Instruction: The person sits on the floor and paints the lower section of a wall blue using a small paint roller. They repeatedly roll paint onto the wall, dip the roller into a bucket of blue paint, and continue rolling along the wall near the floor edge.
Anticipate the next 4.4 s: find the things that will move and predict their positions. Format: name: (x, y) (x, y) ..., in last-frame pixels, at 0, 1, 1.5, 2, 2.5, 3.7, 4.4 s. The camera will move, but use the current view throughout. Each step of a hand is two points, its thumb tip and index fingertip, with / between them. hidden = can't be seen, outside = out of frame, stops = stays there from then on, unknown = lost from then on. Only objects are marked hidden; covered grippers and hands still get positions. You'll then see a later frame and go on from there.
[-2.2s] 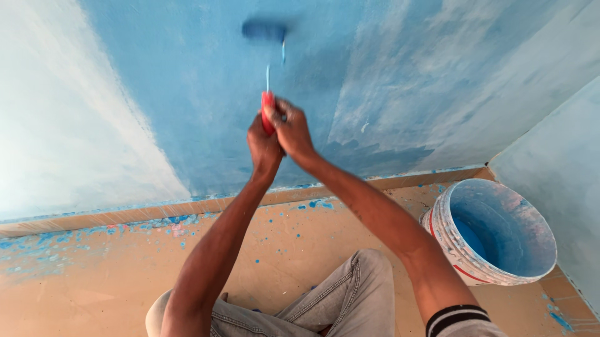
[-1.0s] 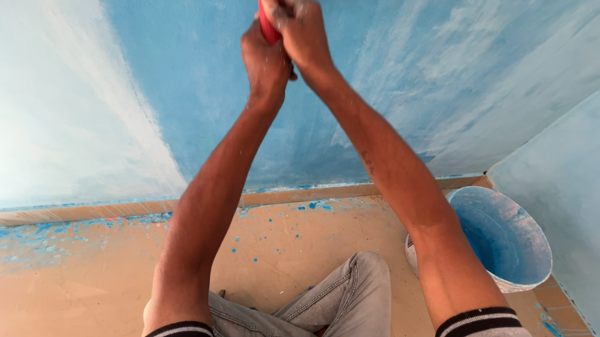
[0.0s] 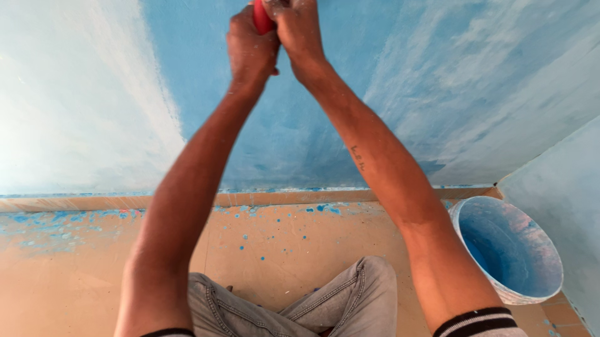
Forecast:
small paint roller with red handle: (262, 9) (238, 55) (241, 143) (234, 99) (248, 67) (240, 178) (227, 186)
left hand: (277, 24)/(272, 21) (252, 92)/(250, 89) (252, 166)/(251, 163) (242, 131)/(240, 131) (252, 110)/(249, 107) (249, 188)/(246, 186) (231, 200)/(226, 198)
right hand: outside/(263, 12) (238, 73)/(237, 75) (238, 154)/(238, 149) (232, 115)/(229, 108) (245, 87)/(242, 78) (237, 185)/(236, 178) (221, 192)/(220, 188)

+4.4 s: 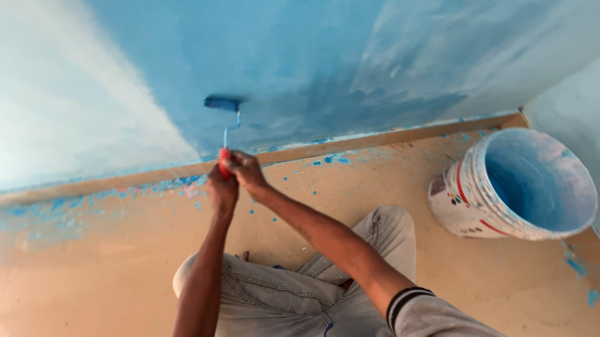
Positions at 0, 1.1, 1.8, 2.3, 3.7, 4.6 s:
small paint roller with red handle: (225, 148) (287, 95) (314, 81) (311, 83) outside outside
left hand: (232, 162)/(227, 160) (286, 120)/(281, 110) (326, 106)/(319, 101) (319, 110)/(318, 105) (340, 25)/(343, 5) outside
right hand: (220, 156)/(218, 151) (285, 109)/(281, 101) (316, 95)/(311, 87) (313, 92)/(308, 83) outside outside

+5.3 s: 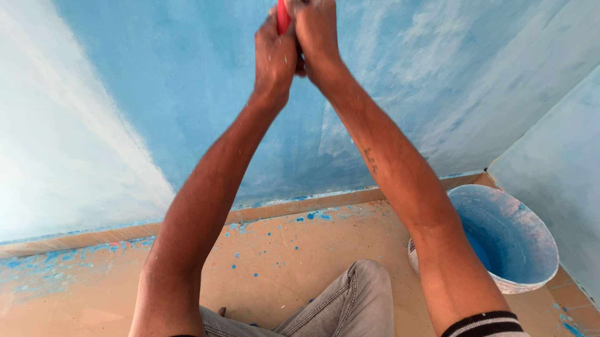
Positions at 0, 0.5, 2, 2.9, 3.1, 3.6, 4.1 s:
small paint roller with red handle: (283, 9) (284, 22) (244, 9) (240, 1) (242, 36) outside (239, 13)
left hand: (293, 24)/(301, 31) (294, 62)/(297, 50) (256, 21)/(262, 34) (256, 44)/(261, 53) (257, 72)/(262, 79) (251, 36)/(258, 47) (263, 58)/(268, 54)
right hand: (290, 3)/(286, 21) (287, 38)/(280, 42) outside/(251, 22) (245, 18)/(244, 36) (246, 47)/(240, 58) (244, 15)/(238, 27) (245, 30)/(241, 37)

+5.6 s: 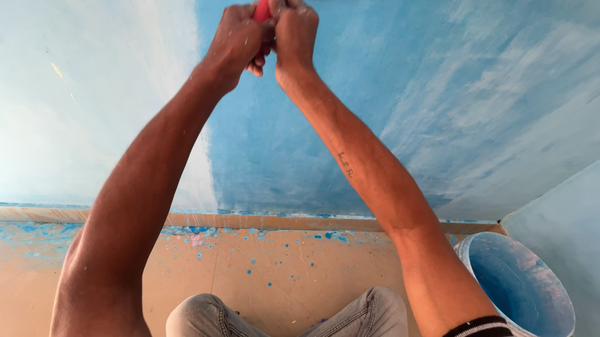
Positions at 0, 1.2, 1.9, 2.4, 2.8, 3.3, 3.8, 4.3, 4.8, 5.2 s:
small paint roller with red handle: (262, 8) (269, 8) outside (269, 18) outside (268, 1) (253, 1) (221, 23) (229, 8) (234, 3)
left hand: (271, 26)/(274, 37) (279, 25)/(285, 35) (267, 32)/(276, 39) (278, 57)/(283, 68) (300, 30)/(309, 39) (283, 16)/(289, 29) (262, 42)/(269, 55) (229, 63)/(232, 72) (241, 22)/(249, 37) (244, 32)/(252, 47)
right hand: (273, 0)/(265, 20) outside/(276, 24) (263, 5)/(261, 23) (268, 30)/(267, 47) (287, 7)/(292, 23) outside/(283, 16) (254, 19)/(255, 38) (220, 32)/(213, 49) (240, 5)/(244, 21) (239, 13)/(242, 27)

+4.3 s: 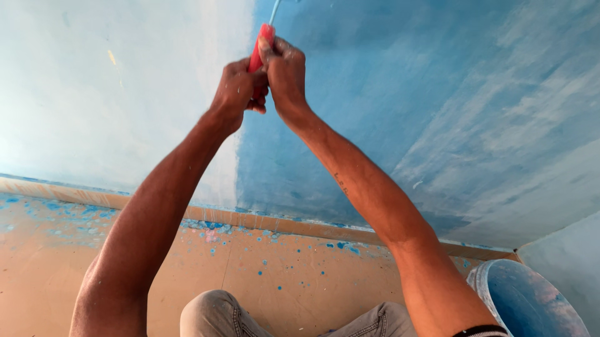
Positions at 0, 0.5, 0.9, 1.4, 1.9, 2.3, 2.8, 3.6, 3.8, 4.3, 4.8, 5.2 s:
small paint roller with red handle: (267, 28) (277, 14) (282, 10) (274, 50) (264, 116) (254, 178) (243, 221) (239, 253) (238, 255) (231, 255) (205, 265) (205, 260)
left hand: (269, 66)/(271, 75) (286, 28)/(292, 43) (287, 38)/(292, 53) (278, 83)/(282, 93) (266, 145)/(273, 145) (258, 202)/(262, 200) (244, 247)/(248, 241) (242, 273)/(247, 270) (241, 275)/(245, 276) (228, 279)/(231, 281) (195, 290)/(191, 282) (196, 285)/(188, 280)
right hand: (264, 36)/(256, 52) (287, 12)/(290, 28) (285, 19)/(286, 33) (272, 60)/(270, 77) (262, 127)/(262, 121) (253, 189)/(255, 181) (241, 231)/(243, 225) (235, 261)/(239, 259) (234, 261)/(237, 261) (227, 260)/(222, 265) (192, 272)/(190, 273) (194, 270)/(191, 272)

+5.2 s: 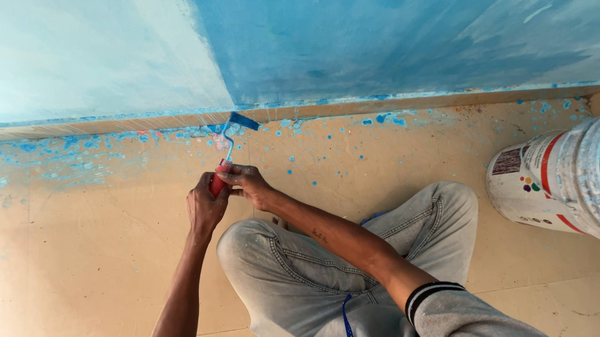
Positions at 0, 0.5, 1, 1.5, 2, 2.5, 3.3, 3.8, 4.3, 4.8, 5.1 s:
small paint roller with red handle: (227, 159) (205, 141) (215, 135) (213, 136) (242, 132) (212, 140) (222, 139) (271, 129) (236, 134) (279, 129) (249, 132)
left hand: (228, 185)/(218, 181) (194, 162)/(190, 140) (203, 149)/(202, 130) (202, 153)/(200, 134) (230, 147)/(229, 128) (205, 160)/(199, 138) (217, 157)/(210, 136) (260, 143)/(258, 124) (228, 150)/(226, 129) (269, 141)/(269, 121) (244, 148)/(241, 127)
right hand: (220, 173)/(218, 173) (191, 150)/(191, 151) (201, 140)/(202, 138) (199, 142)/(199, 140) (230, 138)/(231, 136) (200, 148)/(200, 146) (213, 147)/(213, 144) (259, 134)/(259, 133) (226, 141)/(225, 139) (268, 133)/(267, 131) (239, 140)/(237, 138)

